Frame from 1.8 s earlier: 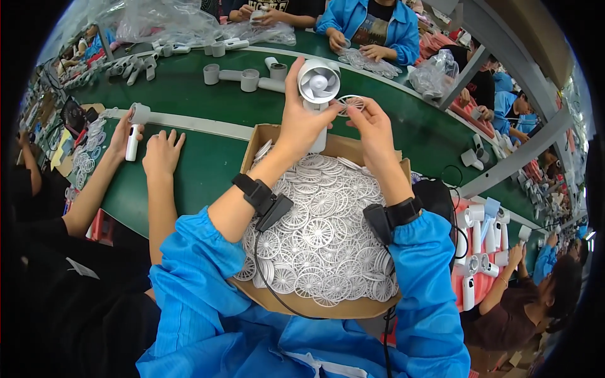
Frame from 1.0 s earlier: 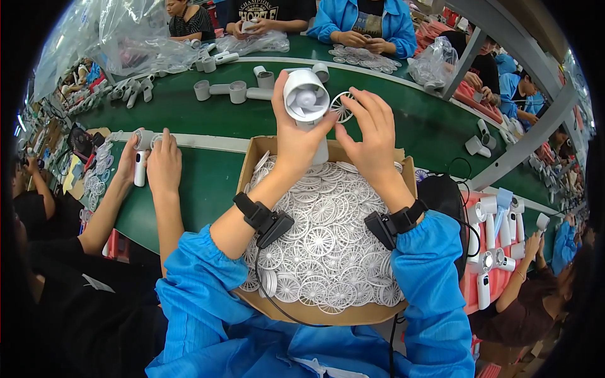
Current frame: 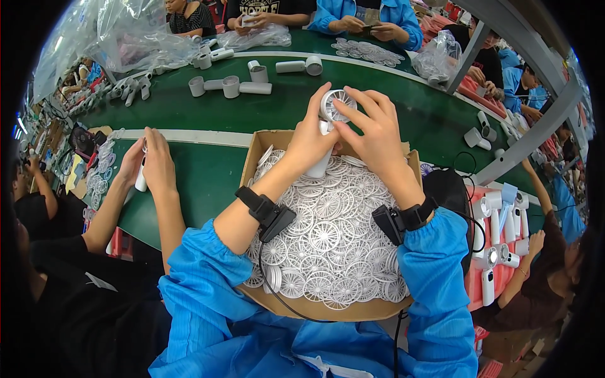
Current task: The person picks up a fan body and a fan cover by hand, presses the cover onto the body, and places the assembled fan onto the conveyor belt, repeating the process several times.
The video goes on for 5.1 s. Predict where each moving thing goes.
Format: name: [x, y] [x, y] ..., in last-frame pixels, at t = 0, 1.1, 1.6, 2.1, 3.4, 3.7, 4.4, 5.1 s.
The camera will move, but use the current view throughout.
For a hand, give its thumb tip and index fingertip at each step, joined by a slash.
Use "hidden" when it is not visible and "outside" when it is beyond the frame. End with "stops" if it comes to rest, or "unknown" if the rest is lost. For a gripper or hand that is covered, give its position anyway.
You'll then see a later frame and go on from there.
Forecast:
white handheld fan body: [205, 86] [205, 86] [205, 86] [205, 86] [205, 86] [201, 135] [309, 107] [325, 121]
round white spoked fan cover: hidden hidden hidden hidden [351, 154] [347, 153] [354, 111] [355, 113]
left hand: [341, 128]/[329, 86] [330, 144]/[330, 137] [338, 154]/[338, 148] [352, 143]/[351, 131] [280, 77]/[283, 72] [198, 143]/[185, 140] [321, 95]/[295, 81] [346, 119]/[310, 80]
right hand: [345, 123]/[341, 101] [475, 109]/[479, 109] [490, 147]/[499, 149] [457, 103]/[450, 98] [348, 154]/[351, 148] [343, 154]/[346, 148] [364, 114]/[365, 108] [362, 117]/[366, 109]

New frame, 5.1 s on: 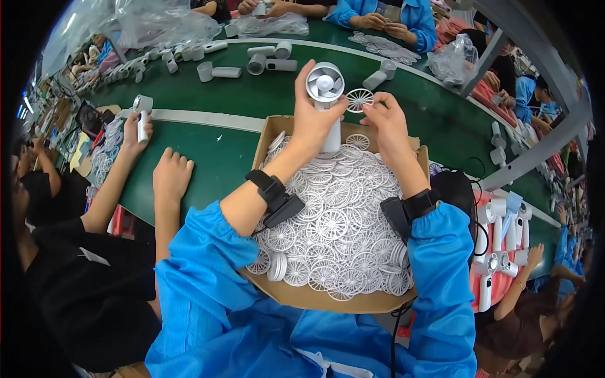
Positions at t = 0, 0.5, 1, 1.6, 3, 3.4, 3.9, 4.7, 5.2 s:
white handheld fan body: [327, 104] [328, 103] [344, 119] [345, 119] [363, 105] stops
white handheld fan body: [498, 156] [498, 156] [498, 156] [498, 156] [490, 157] [476, 129] [325, 96] [337, 97] [336, 93]
left hand: [349, 104]/[316, 64] [347, 99]/[311, 62] [353, 117]/[344, 79] [354, 119]/[347, 81] [352, 107]/[346, 93] [357, 108]/[351, 97] [348, 91]/[317, 71] [358, 102]/[322, 61] [356, 102]/[317, 51]
right hand: [366, 105]/[371, 97] [357, 109]/[364, 89] [354, 115]/[359, 91] [355, 116]/[358, 94] [488, 161]/[492, 161] [467, 132]/[474, 128] [377, 148]/[371, 134] [365, 109]/[363, 101] [375, 105]/[370, 95]

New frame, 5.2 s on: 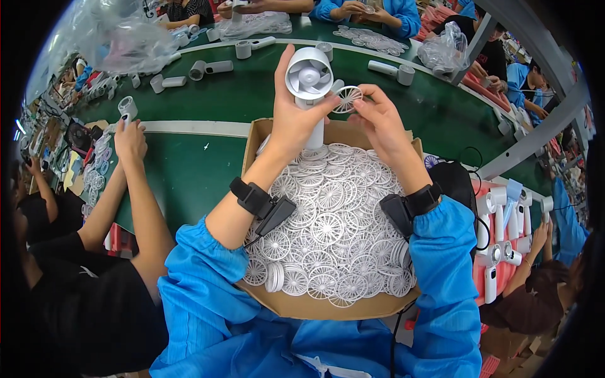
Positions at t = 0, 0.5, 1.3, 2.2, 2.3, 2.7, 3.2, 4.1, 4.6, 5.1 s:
white handheld fan body: [310, 93] [310, 98] [336, 114] [324, 103] [328, 95] [361, 94] [349, 90] stops
round white spoked fan cover: [347, 99] [349, 106] [344, 92] [313, 72] hidden hidden hidden hidden hidden hidden
left hand: [336, 99]/[289, 49] [335, 101]/[297, 55] [342, 115]/[329, 72] [325, 91]/[311, 74] [318, 95]/[310, 77] [335, 129]/[338, 114] [363, 134]/[369, 117] [373, 142]/[379, 132] [383, 146]/[384, 138] [383, 144]/[384, 135]
right hand: [358, 100]/[351, 90] [366, 101]/[342, 96] [342, 113]/[344, 94] [350, 91]/[346, 83] [351, 93]/[349, 90] [356, 91]/[346, 96] [374, 91]/[371, 104] [378, 90]/[370, 106] [384, 93]/[375, 113] [390, 94]/[379, 114]

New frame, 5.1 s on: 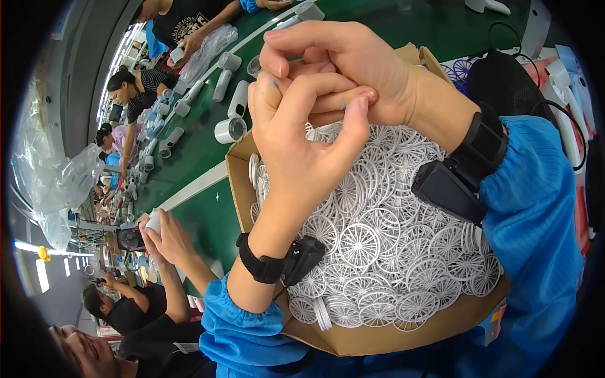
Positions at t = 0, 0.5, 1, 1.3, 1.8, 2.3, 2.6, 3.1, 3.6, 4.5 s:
left hand: [348, 100]/[338, 87] [353, 108]/[342, 87] [352, 90]/[332, 60] [351, 78]/[319, 46] [341, 78]/[305, 56] [342, 77]/[305, 57] [339, 77]/[307, 60] [344, 78]/[318, 62] stops
right hand: [270, 31]/[277, 72] [275, 29]/[285, 63] [294, 9]/[294, 34] [310, 3]/[305, 26] [311, 10]/[305, 33] [309, 9]/[304, 31] [307, 13]/[304, 33] stops

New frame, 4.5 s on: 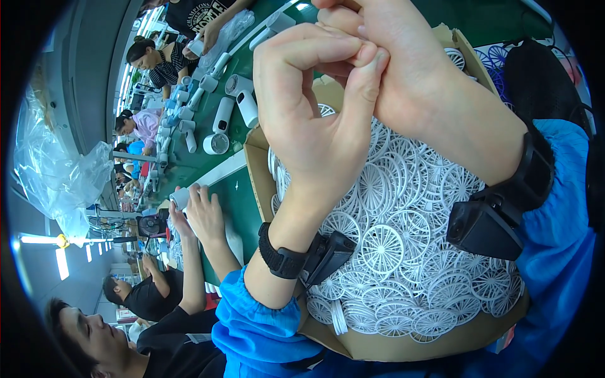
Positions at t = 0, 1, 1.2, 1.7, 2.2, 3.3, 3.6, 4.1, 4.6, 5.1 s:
left hand: [372, 61]/[341, 42] [392, 76]/[357, 61] [413, 84]/[362, 73] [415, 87]/[369, 77] [424, 102]/[400, 99] [417, 107]/[410, 111] [424, 111]/[406, 106] [416, 105]/[401, 91] [403, 97]/[371, 86] [348, 52]/[328, 34]
right hand: outside/[319, 2] outside outside outside outside outside outside outside/[350, 8] outside/[358, 8] outside/[368, 18]

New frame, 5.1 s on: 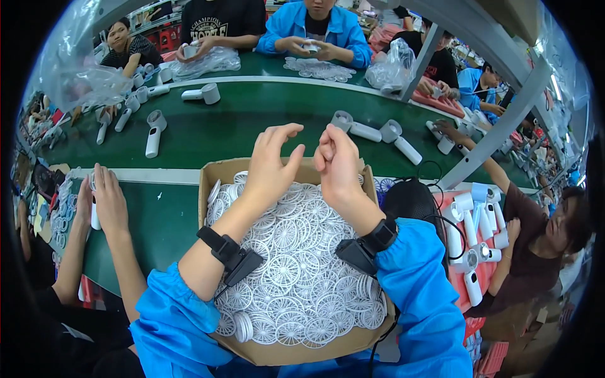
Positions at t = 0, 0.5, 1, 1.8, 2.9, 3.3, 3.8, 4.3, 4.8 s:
white handheld fan body: [354, 127] [356, 126] [341, 132] [245, 130] [258, 129] [257, 130] [257, 130] [257, 131] [274, 140]
round white spoked fan cover: hidden hidden hidden hidden [296, 116] [295, 119] [292, 123] [284, 121] [281, 117]
left hand: [306, 151]/[302, 134] [306, 151]/[307, 139] [301, 152]/[303, 143] [258, 119]/[218, 108] [284, 127]/[234, 91] [281, 125]/[233, 89] [279, 124]/[235, 87] [272, 122]/[233, 101] [283, 137]/[261, 99]
right hand: [335, 125]/[330, 139] [358, 116]/[366, 106] [341, 143]/[342, 124] [278, 205]/[275, 192] [303, 118]/[303, 106] [301, 121]/[299, 110] [309, 115]/[287, 119] [296, 124]/[284, 114] [283, 141]/[280, 119]

